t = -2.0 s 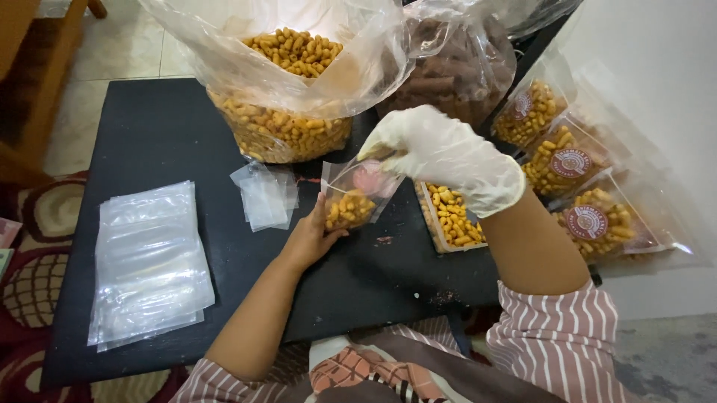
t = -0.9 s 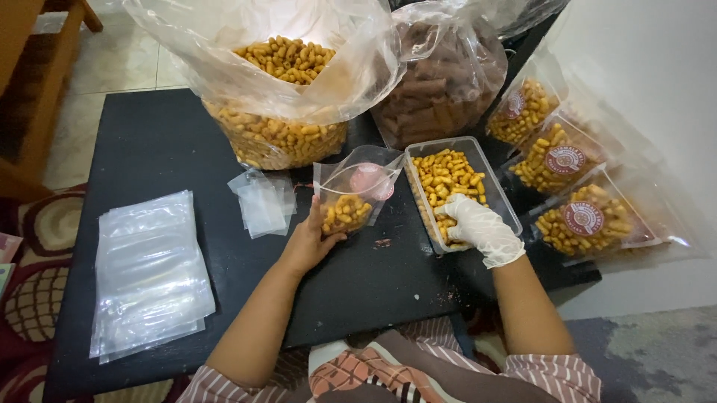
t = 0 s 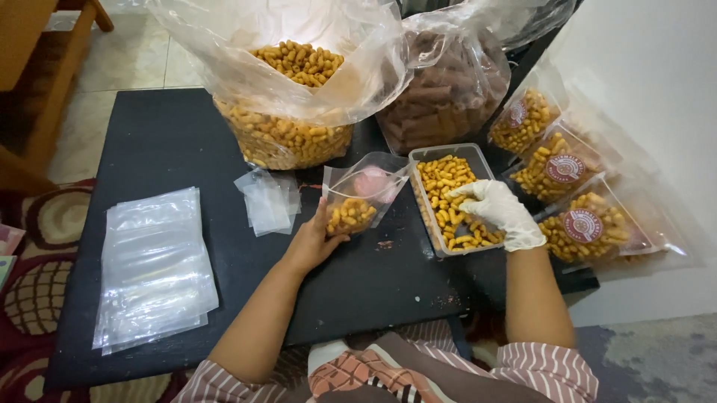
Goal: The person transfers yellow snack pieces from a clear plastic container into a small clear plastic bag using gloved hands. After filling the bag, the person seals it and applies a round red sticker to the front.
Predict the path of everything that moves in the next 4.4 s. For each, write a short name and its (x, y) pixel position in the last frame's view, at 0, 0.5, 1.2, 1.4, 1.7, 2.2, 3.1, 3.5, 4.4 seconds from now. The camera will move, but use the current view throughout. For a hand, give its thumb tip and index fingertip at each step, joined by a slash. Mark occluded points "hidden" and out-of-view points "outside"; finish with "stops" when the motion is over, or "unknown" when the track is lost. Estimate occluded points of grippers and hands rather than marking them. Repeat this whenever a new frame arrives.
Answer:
handful of yellow snack pieces: (459, 199) (465, 152) (364, 185) hidden hidden hidden hidden hidden hidden
right hand: (457, 210)/(449, 196) (462, 171)/(453, 142) (367, 196)/(352, 171) (383, 179)/(360, 160) (452, 187)/(445, 162) (431, 219)/(440, 199) (448, 213)/(446, 204) (438, 227)/(437, 212) (430, 227)/(429, 212)

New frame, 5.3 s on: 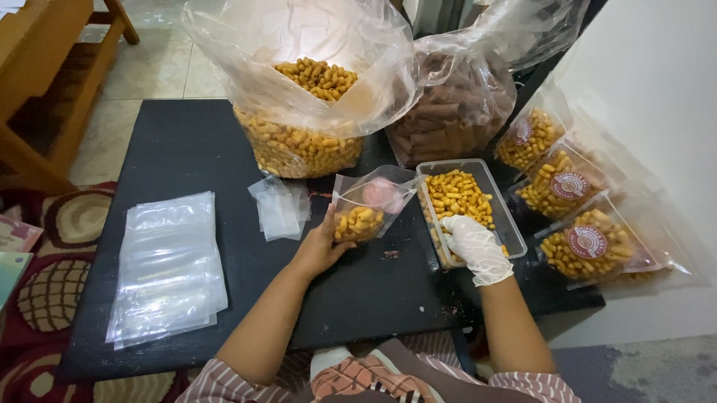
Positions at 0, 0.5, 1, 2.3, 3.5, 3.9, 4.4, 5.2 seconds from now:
handful of yellow snack pieces: hidden hidden (459, 226) (382, 186) hidden hidden hidden hidden
right hand: (440, 234)/(439, 221) (443, 234)/(442, 221) (453, 229)/(449, 214) (389, 198)/(365, 181) (430, 228)/(434, 212) (447, 254)/(445, 234) (431, 252)/(443, 232) (429, 240)/(449, 228)

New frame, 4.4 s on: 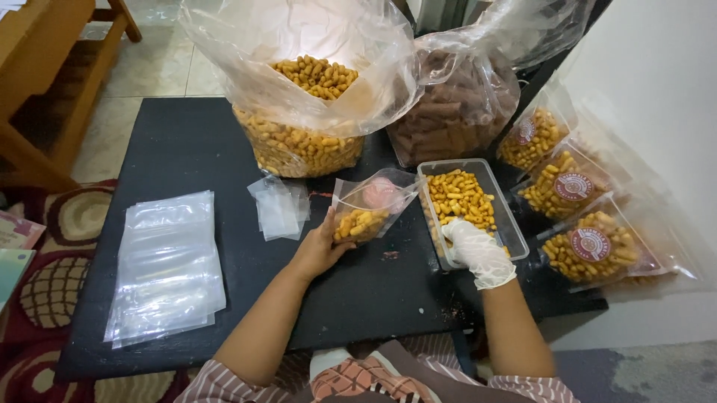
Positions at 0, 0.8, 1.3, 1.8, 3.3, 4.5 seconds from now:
handful of yellow snack pieces: hidden hidden (467, 182) (397, 178) hidden hidden
right hand: (432, 254)/(444, 233) (430, 241)/(451, 229) (458, 201)/(451, 182) (387, 200)/(378, 172) (351, 223)/(352, 201) (436, 227)/(439, 211)

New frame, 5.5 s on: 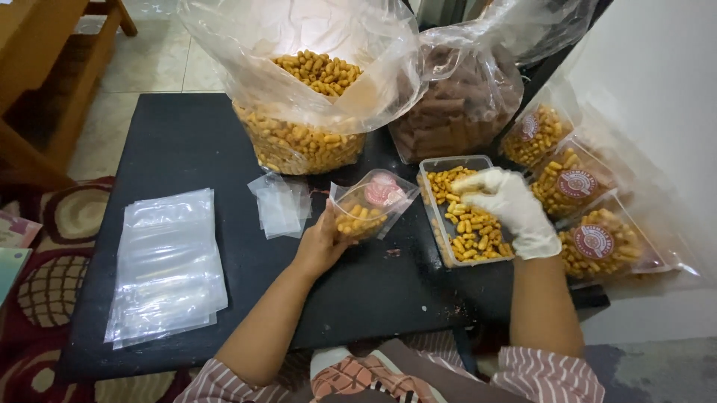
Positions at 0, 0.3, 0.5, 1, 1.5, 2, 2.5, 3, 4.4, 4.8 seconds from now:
handful of yellow snack pieces: (467, 193) (402, 171) (376, 192) hidden hidden hidden hidden hidden hidden hidden
handful of yellow snack pieces: hidden hidden hidden hidden hidden hidden (460, 205) (415, 177) hidden hidden
right hand: (458, 206)/(453, 189) (388, 188)/(380, 161) (381, 197)/(371, 163) (452, 187)/(448, 173) (437, 209)/(439, 195) (441, 207)/(441, 197) (450, 216)/(448, 203) (398, 191)/(396, 171) (440, 201)/(438, 184) (442, 217)/(456, 200)

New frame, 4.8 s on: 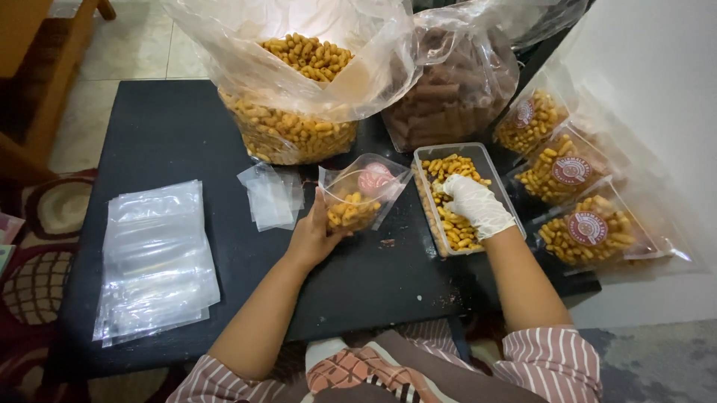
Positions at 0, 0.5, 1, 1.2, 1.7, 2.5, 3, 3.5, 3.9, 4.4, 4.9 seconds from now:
handful of yellow snack pieces: hidden hidden (462, 181) (433, 163) hidden hidden hidden hidden hidden hidden hidden
handful of yellow snack pieces: hidden hidden hidden hidden hidden hidden hidden (437, 154) (387, 167) hidden hidden
right hand: (436, 207)/(451, 189) (446, 206)/(447, 195) (456, 197)/(450, 178) (405, 176)/(417, 149) (397, 153)/(406, 125) (448, 190)/(442, 177) (443, 188)/(440, 180) (424, 169)/(423, 145) (383, 185)/(374, 159) (390, 163)/(389, 134) (424, 191)/(418, 175)

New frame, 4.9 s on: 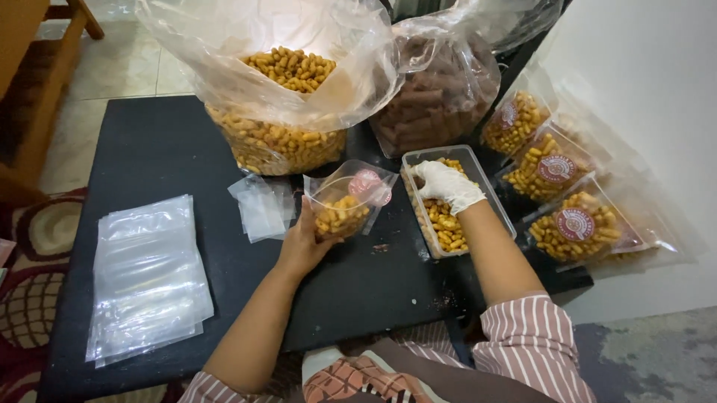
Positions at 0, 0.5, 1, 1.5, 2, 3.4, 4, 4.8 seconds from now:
handful of yellow snack pieces: hidden hidden (434, 184) (344, 178) hidden hidden hidden hidden
handful of yellow snack pieces: hidden hidden hidden hidden hidden hidden (461, 187) (347, 186)
left hand: (341, 241)/(302, 198) (340, 242)/(301, 198) (340, 241)/(306, 199) (338, 242)/(302, 199) (350, 243)/(330, 208) (342, 230)/(326, 207) (339, 228)/(312, 199) (337, 233)/(313, 198)
right hand: (413, 196)/(406, 180) (414, 195)/(414, 182) (435, 189)/(427, 184) (356, 185)/(346, 174) (329, 190)/(320, 167) (447, 210)/(446, 200) (449, 197)/(451, 180) (350, 198)/(329, 181)

